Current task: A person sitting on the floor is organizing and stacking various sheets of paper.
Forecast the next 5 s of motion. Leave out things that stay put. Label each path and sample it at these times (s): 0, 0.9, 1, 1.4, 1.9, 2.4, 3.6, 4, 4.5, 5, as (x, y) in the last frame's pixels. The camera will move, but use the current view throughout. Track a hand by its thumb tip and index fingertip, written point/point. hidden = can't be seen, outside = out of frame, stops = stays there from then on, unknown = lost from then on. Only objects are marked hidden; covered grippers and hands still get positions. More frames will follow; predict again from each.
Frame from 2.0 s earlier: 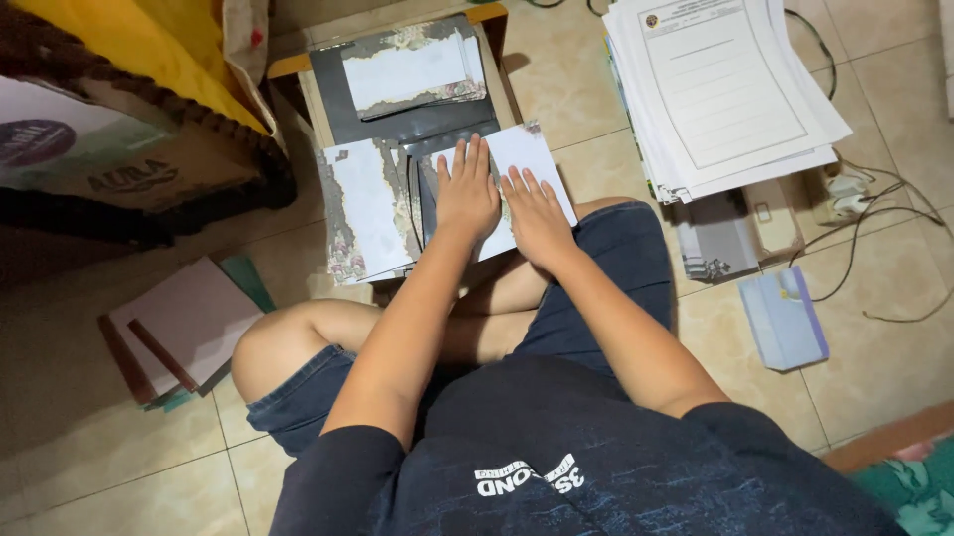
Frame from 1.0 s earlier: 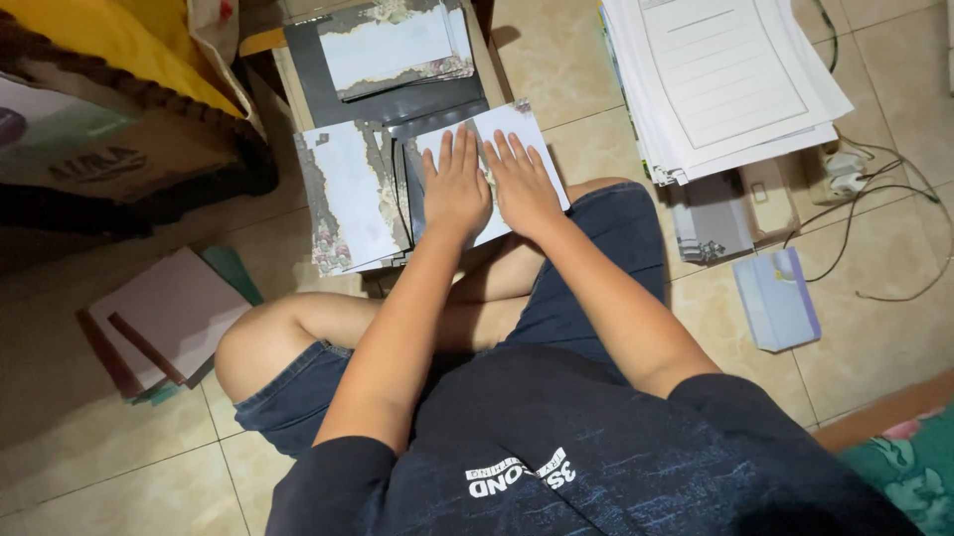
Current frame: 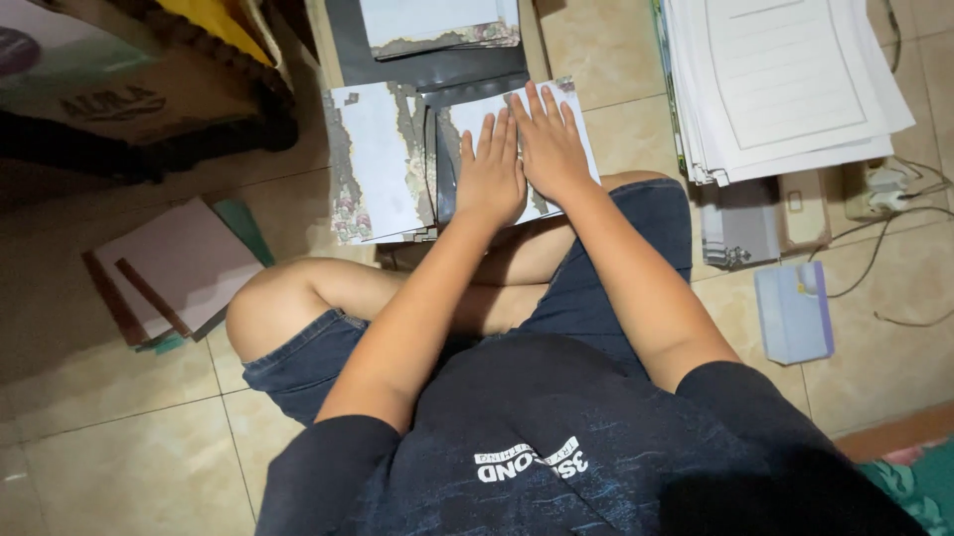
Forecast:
white card with gray floral border: (490, 164) (491, 163) (489, 166) (490, 211) (386, 169) (378, 158) stops
white card with gray floral border: hidden hidden hidden hidden (522, 158) (522, 158) (516, 144) (510, 150) (482, 156) (483, 159)
left hand: (519, 163)/(506, 119) (519, 147)/(509, 108) (526, 162)/(524, 124) (505, 279)/(531, 204) (418, 215)/(438, 169) (521, 179)/(521, 143) (555, 195)/(531, 130) (540, 164)/(521, 122) (512, 151)/(501, 113) (511, 143)/(504, 101)
right hand: (522, 144)/(515, 96) (541, 173)/(528, 132) (541, 172)/(527, 137) (547, 167)/(532, 142) (541, 172)/(537, 141) (550, 160)/(576, 122) (582, 161)/(591, 151) (590, 155)/(547, 145) (535, 195)/(520, 153) (529, 161)/(520, 122)

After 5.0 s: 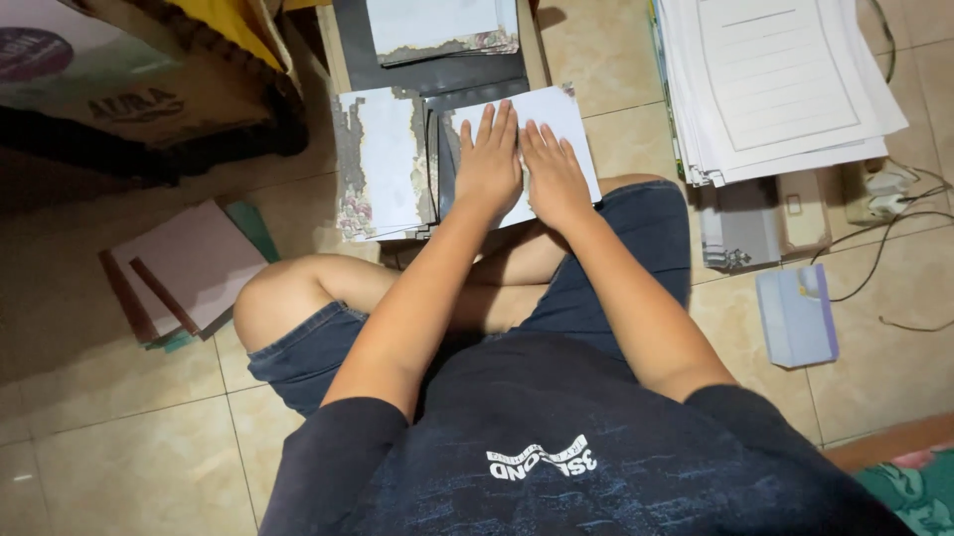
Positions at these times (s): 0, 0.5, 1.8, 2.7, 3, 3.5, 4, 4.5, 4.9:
right hand: (533, 168)/(524, 131) (538, 170)/(522, 133) (535, 168)/(524, 133) (532, 164)/(523, 131) (541, 179)/(518, 146) (526, 146)/(510, 108) (531, 137)/(514, 94) (536, 172)/(534, 136) (540, 174)/(526, 142)

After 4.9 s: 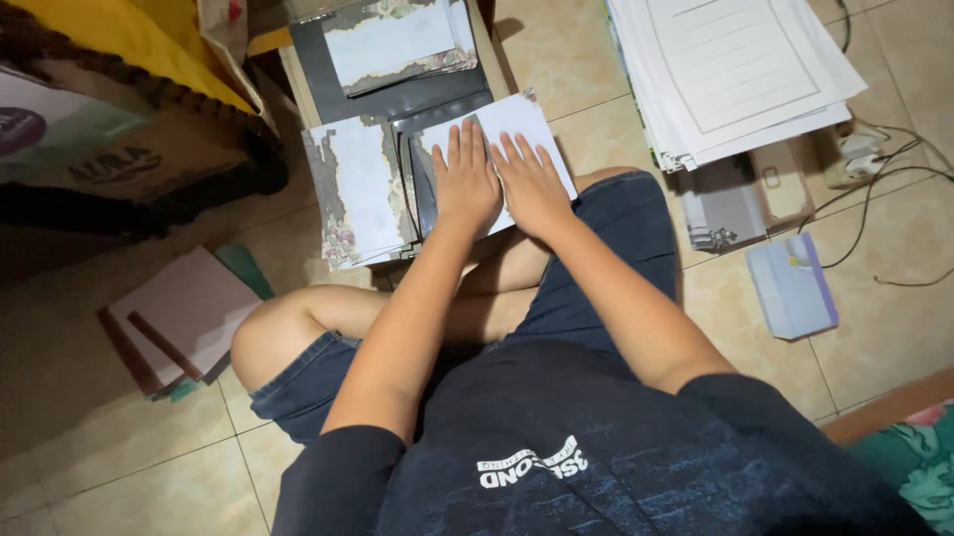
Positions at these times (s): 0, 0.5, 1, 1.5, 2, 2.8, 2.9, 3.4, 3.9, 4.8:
white card with gray floral border: (464, 180) (477, 181) (459, 170) (370, 167) (360, 172) stops
stack of unfolded white floral-edged sheets: (495, 170) (495, 170) (495, 170) (495, 170) (486, 161) (503, 172) (504, 167) (505, 141) (508, 144) (496, 145)
left hand: (490, 164)/(476, 129) (525, 231)/(514, 180) (474, 216)/(496, 194) (404, 218)/(405, 207) (466, 240)/(471, 228) (460, 217)/(451, 195) (461, 183)/(400, 152) (457, 167)/(442, 145) (462, 173)/(454, 158) (504, 165)/(493, 127)
right hand: (511, 178)/(494, 148) (530, 175)/(522, 162) (534, 176)/(530, 155) (540, 165)/(553, 144) (530, 165)/(565, 137) (558, 171)/(567, 142) (568, 169)/(572, 138) (558, 163)/(561, 137) (538, 161)/(539, 166) (542, 150)/(548, 115)

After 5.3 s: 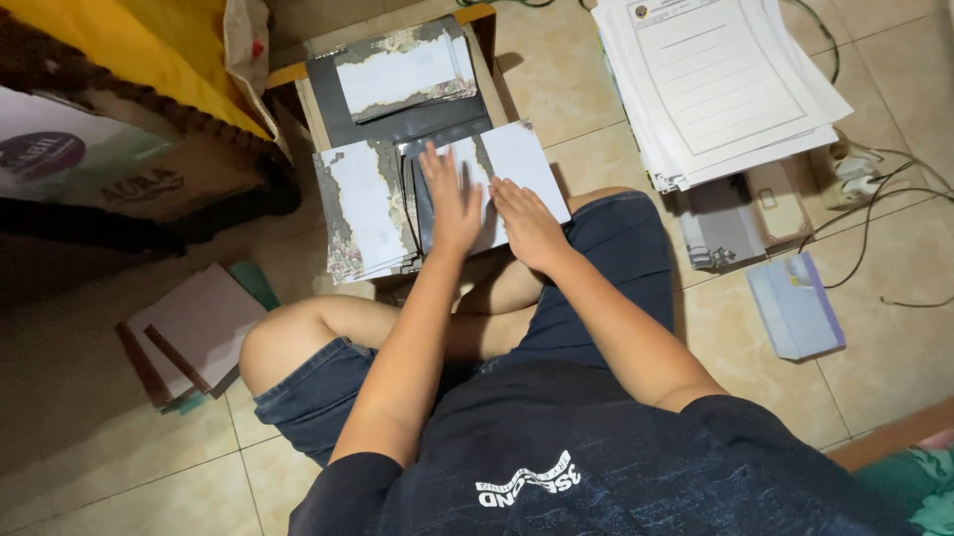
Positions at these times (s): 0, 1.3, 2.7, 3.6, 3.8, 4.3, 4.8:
left hand: (478, 182)/(450, 145) (485, 191)/(470, 151) (486, 188)/(476, 150) stops
right hand: (509, 217)/(490, 188) (518, 210)/(491, 181) (490, 194)/(488, 159) (512, 201)/(487, 168) (508, 194)/(483, 158) (497, 183)/(484, 147) (504, 183)/(490, 149)

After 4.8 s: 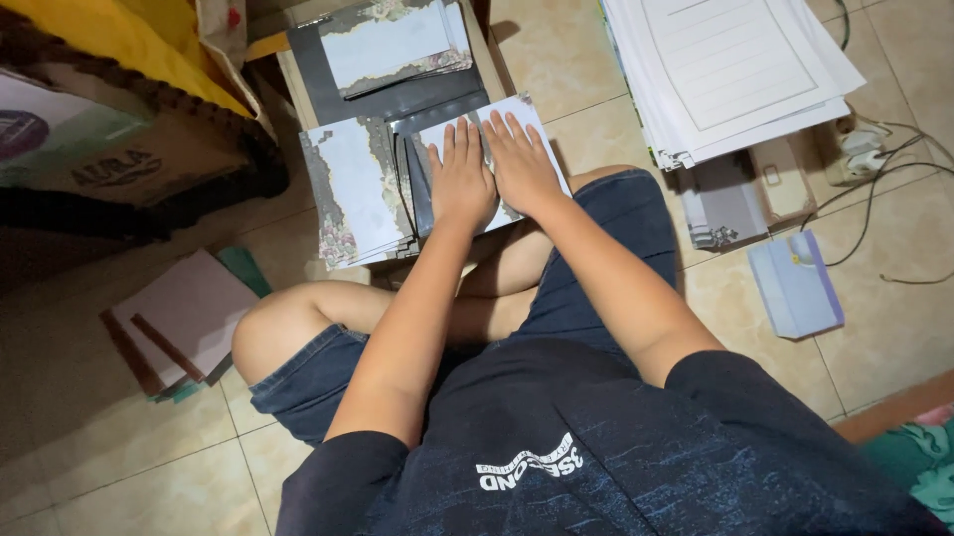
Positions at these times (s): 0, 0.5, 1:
right hand: (500, 159)/(486, 123) (510, 176)/(493, 145) (514, 198)/(503, 162)

